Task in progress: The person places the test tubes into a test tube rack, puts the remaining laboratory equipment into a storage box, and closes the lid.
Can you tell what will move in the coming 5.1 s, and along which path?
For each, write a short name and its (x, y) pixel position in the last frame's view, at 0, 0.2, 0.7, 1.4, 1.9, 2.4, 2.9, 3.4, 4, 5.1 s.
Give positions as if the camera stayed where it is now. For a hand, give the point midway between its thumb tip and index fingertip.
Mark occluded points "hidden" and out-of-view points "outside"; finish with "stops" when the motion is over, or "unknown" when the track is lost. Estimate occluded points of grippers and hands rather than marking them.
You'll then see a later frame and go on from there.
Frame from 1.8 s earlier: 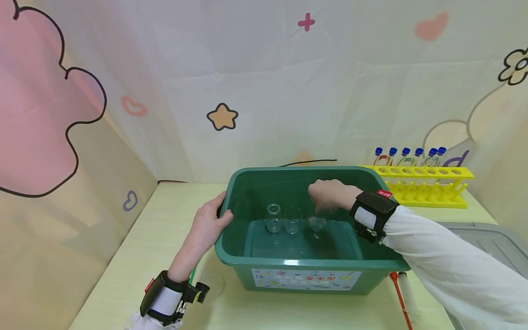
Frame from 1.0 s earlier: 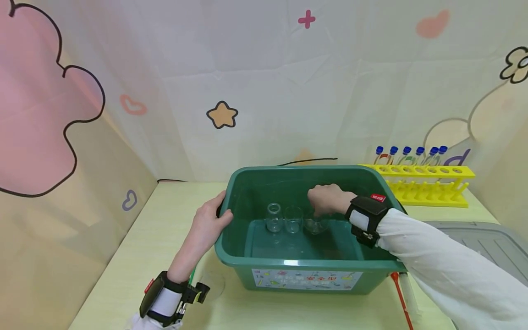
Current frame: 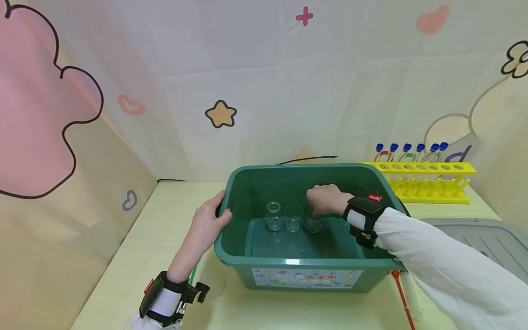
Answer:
left hand: (233, 197) (234, 197) (233, 197) (233, 197) (233, 197) (233, 197) (233, 197) (233, 197) (234, 197) (210, 243)
right hand: (316, 208) (316, 208) (315, 210) (314, 204) (314, 195) (321, 186) (346, 174) (374, 176) stops

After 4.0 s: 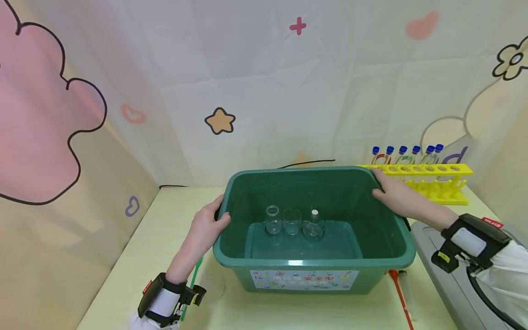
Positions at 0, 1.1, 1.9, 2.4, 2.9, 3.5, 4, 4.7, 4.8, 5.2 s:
clear plastic funnel: (213, 285) (213, 285) (213, 285) (210, 288) (206, 288) (195, 277) (174, 240) (193, 194) (206, 190) (269, 183)
left hand: (233, 200) (211, 246) (219, 264) (219, 267) (215, 268) (200, 255) (181, 222) (202, 179) (215, 176) (272, 169)

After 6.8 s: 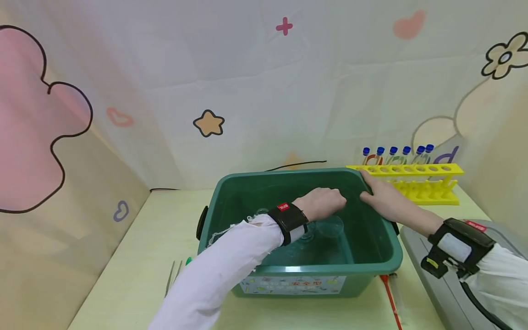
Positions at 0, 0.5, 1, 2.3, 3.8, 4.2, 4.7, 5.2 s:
metal tweezers: (172, 280) (172, 280) (172, 280) (172, 280) (172, 280) (172, 280) (165, 295) (165, 292)
left hand: (332, 207) (333, 213) (334, 215) (276, 166) (179, 260) (181, 277) stops

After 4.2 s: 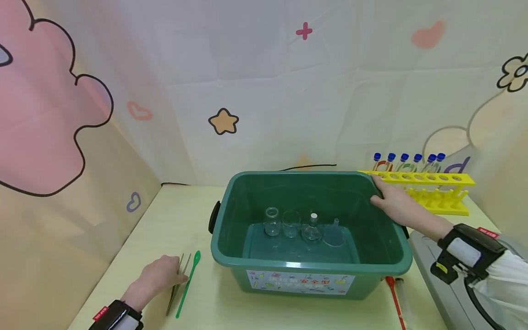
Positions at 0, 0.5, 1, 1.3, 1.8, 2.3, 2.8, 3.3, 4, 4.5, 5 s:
metal tweezers: (176, 286) (176, 285) (176, 282) (168, 275) (158, 232) (191, 187) (267, 176) (307, 214) (301, 240) (298, 243) (298, 245)
left hand: (191, 269) (190, 268) (188, 265) (181, 258) (174, 223) (202, 189) (260, 178) (303, 209) (307, 230) (305, 236) (306, 238)

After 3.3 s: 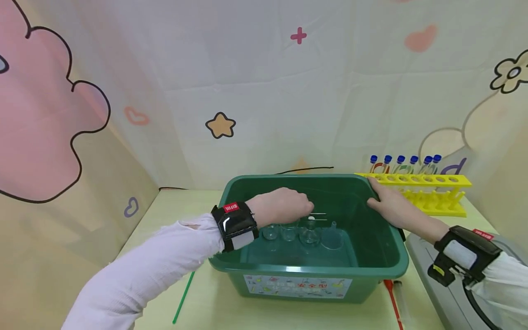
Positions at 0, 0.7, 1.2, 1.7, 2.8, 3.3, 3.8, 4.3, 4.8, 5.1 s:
metal tweezers: (304, 217) (298, 242) (296, 246) (296, 248) (290, 247) stops
left hand: (300, 212) (304, 233) (303, 239) (304, 241) (305, 237) (309, 217) (291, 197) (244, 175) (199, 199) (195, 223)

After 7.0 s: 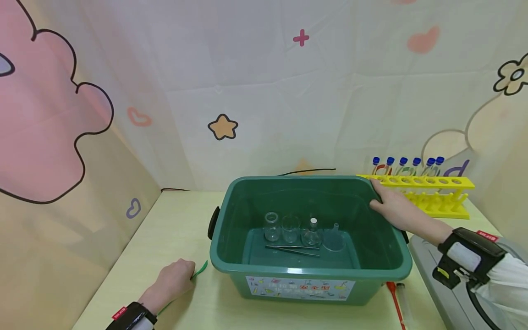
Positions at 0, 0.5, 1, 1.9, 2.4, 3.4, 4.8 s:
green plastic spoon: (183, 288) (171, 259) (171, 242) (186, 192) (222, 176) (304, 219) (300, 245)
left hand: (197, 270) (183, 252) (182, 237) (193, 193) (226, 177) (299, 215) (300, 240)

